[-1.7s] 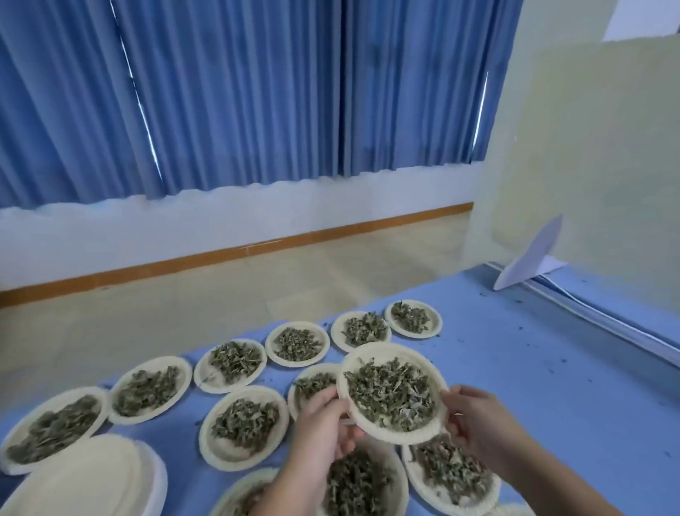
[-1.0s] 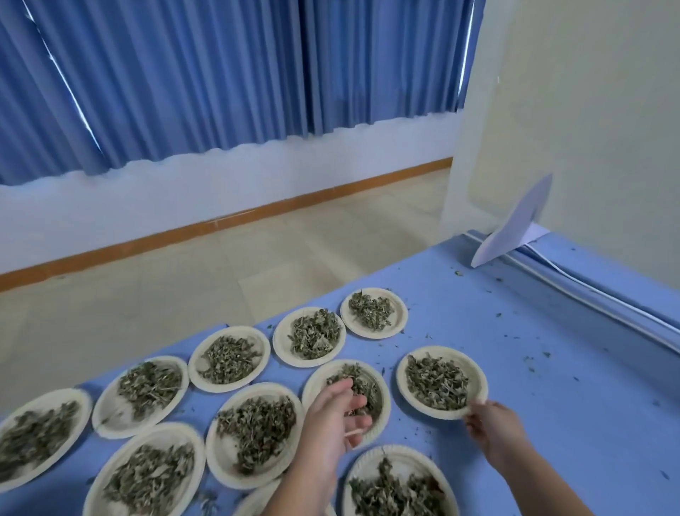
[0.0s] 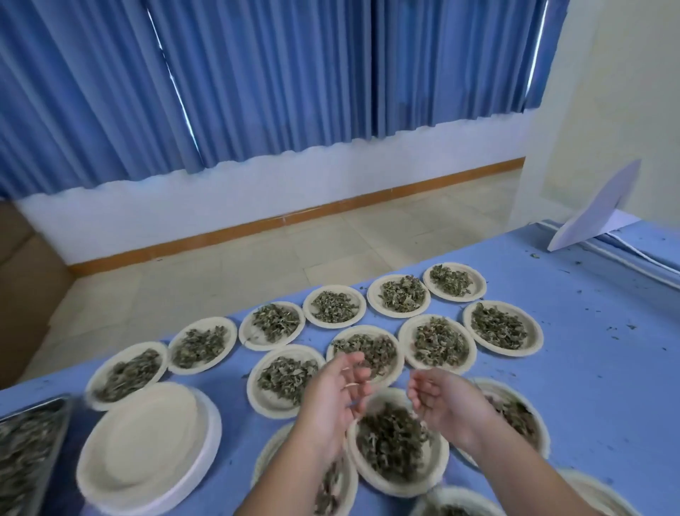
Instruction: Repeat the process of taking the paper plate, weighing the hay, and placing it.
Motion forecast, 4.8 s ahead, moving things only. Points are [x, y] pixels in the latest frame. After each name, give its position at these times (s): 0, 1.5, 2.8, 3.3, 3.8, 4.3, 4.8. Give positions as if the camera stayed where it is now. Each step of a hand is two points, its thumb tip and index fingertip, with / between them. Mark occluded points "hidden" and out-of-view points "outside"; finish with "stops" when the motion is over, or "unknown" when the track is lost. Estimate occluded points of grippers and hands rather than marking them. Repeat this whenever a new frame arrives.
beige paper plate: [143, 439] [143, 439] outside outside outside stops
left hand: [347, 357]/[367, 360] outside outside outside outside outside outside
right hand: [413, 377]/[407, 380] outside outside outside outside outside outside

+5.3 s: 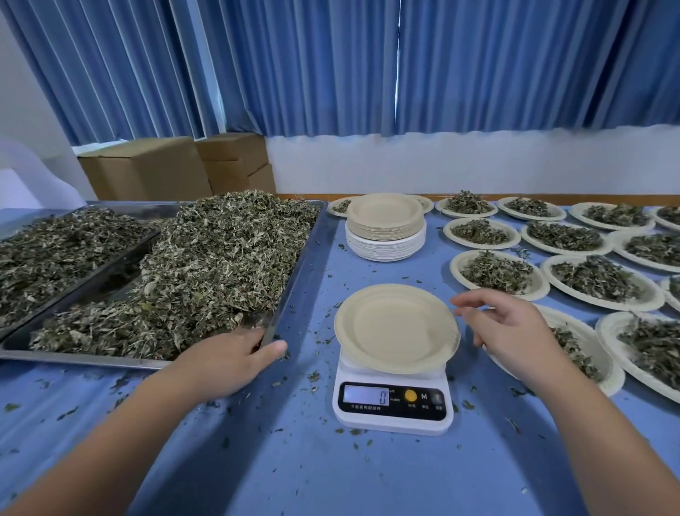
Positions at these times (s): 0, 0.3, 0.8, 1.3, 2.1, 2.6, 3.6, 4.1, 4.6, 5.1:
handful of dried leaves: hidden hidden [244, 337] [393, 266] [409, 332] stops
small handful of dried leaves: hidden hidden hidden hidden hidden hidden [258, 252] [409, 290] [387, 303] [387, 303]
left hand: [284, 341]/[277, 334] [277, 346]/[256, 362] [265, 309]/[261, 327] [420, 256]/[415, 274] [272, 301]/[290, 263] [266, 310]/[278, 290] [279, 246]/[281, 250] [410, 267]/[415, 268] [363, 261]/[372, 261] [287, 293]/[282, 287]

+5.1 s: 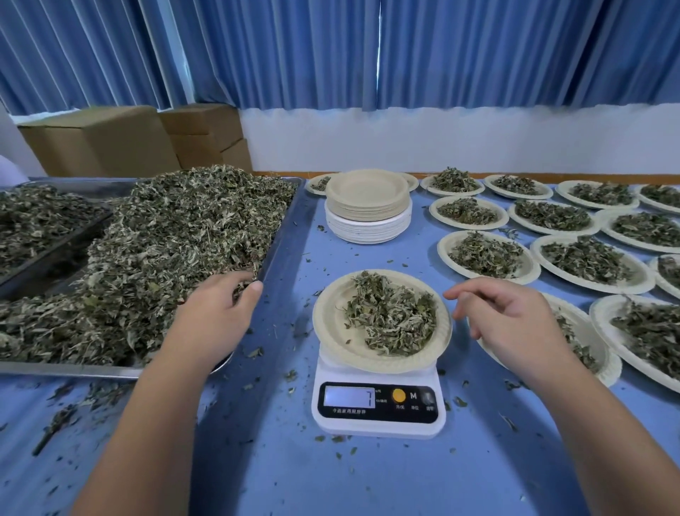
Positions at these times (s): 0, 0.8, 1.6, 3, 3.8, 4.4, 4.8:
beige paper plate: [381, 319] [381, 319] [550, 254] outside outside hidden hidden
left hand: [258, 283]/[253, 275] [314, 297]/[307, 287] [451, 251]/[484, 240] [676, 249]/outside [593, 214]/[625, 201] [311, 280]/[324, 271] [315, 277]/[325, 275]
right hand: [461, 296]/[444, 293] [460, 306]/[448, 296] [633, 252]/[622, 245] outside outside [418, 215]/[415, 218] [359, 203]/[362, 201]

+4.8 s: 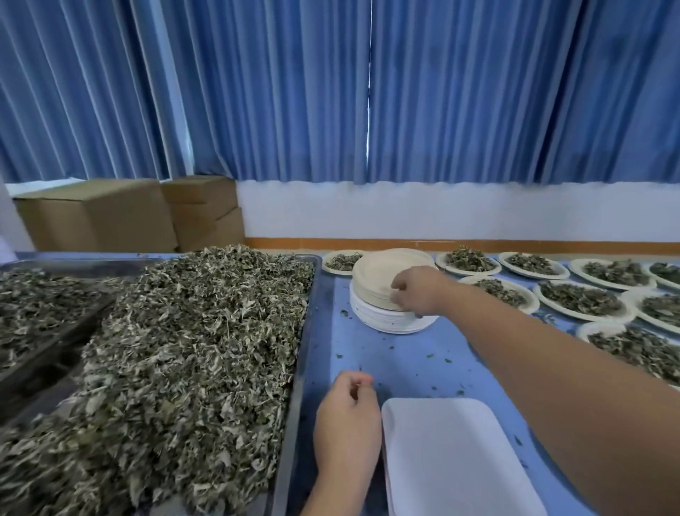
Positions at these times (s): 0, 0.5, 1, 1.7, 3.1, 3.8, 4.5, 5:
beige paper plate: [392, 270] [392, 271] [398, 262] [392, 254] [453, 447] stops
left hand: [361, 385]/[374, 383] [362, 386]/[375, 385] [363, 388]/[375, 385] [363, 385]/[373, 381] [378, 396]/[380, 395] [291, 387]/[252, 392] [306, 406]/[254, 394] [313, 493]/[268, 460]
right hand: [396, 293]/[395, 289] [405, 290]/[397, 295] [415, 270]/[409, 271] [407, 248]/[401, 253] [515, 441]/[492, 429] [530, 410]/[519, 398] [542, 404]/[531, 399] [548, 411]/[536, 407]

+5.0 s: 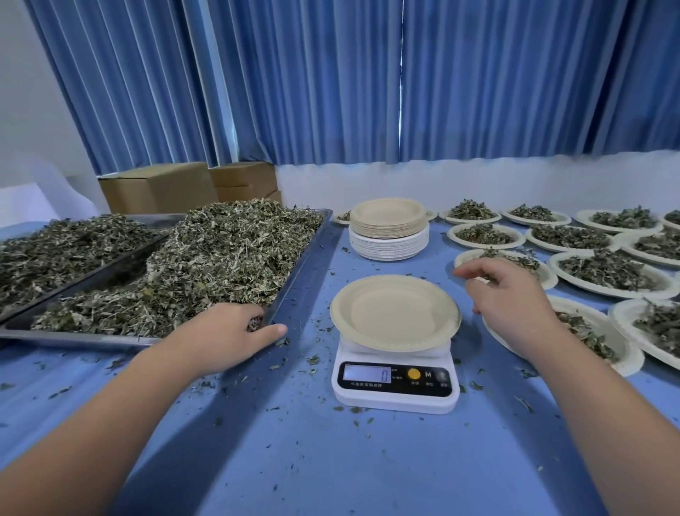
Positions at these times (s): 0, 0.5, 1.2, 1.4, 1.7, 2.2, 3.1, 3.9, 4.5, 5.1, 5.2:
handful of dried leaves: [254, 322] [241, 301] [396, 272] [392, 311] stops
small handful of dried leaves: hidden hidden hidden hidden hidden hidden hidden [251, 326] [318, 308] [392, 288] [392, 288]
left hand: [286, 323]/[263, 317] [261, 289]/[258, 296] [424, 268]/[412, 263] [433, 282]/[424, 262] [401, 251]/[418, 253] [293, 264]/[282, 256] [294, 285]/[276, 293] [275, 316]/[243, 348] [345, 221]/[333, 261] [374, 228]/[386, 243] [346, 245]/[351, 246]
right hand: [469, 282]/[452, 272] [471, 281]/[453, 277] [468, 277]/[451, 276] [467, 278]/[450, 278] [467, 277]/[449, 277] [463, 278]/[445, 281] [468, 280]/[449, 283] [468, 279]/[451, 282] [465, 277]/[449, 282] stops

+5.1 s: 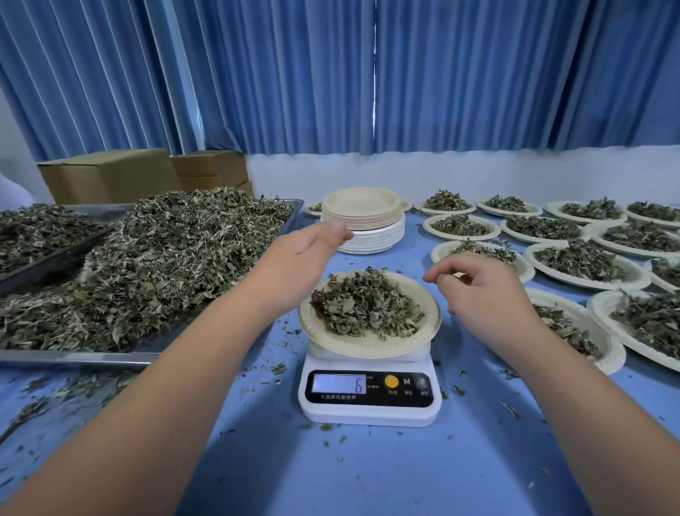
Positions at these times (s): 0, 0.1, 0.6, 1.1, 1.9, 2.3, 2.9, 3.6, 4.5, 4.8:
beige paper plate: [370, 314] [370, 314] [370, 314] [370, 314] [370, 314] [370, 314] [370, 314] [370, 315] outside outside
handful of dried leaves: [368, 312] [368, 312] [368, 312] [368, 312] [368, 312] [368, 312] [368, 312] [367, 308] outside outside
left hand: [346, 218]/[360, 235] [315, 237]/[321, 239] [231, 301]/[244, 300] [215, 305]/[243, 305] [223, 293]/[230, 294] [226, 287]/[235, 289] [205, 283]/[232, 272] [306, 290]/[318, 306] outside outside
right hand: [442, 276]/[424, 281] [442, 276]/[424, 281] [443, 280]/[422, 285] [443, 282]/[422, 287] [446, 281]/[424, 286] [446, 281]/[425, 284] [442, 280]/[422, 282] [428, 293]/[428, 312] outside outside

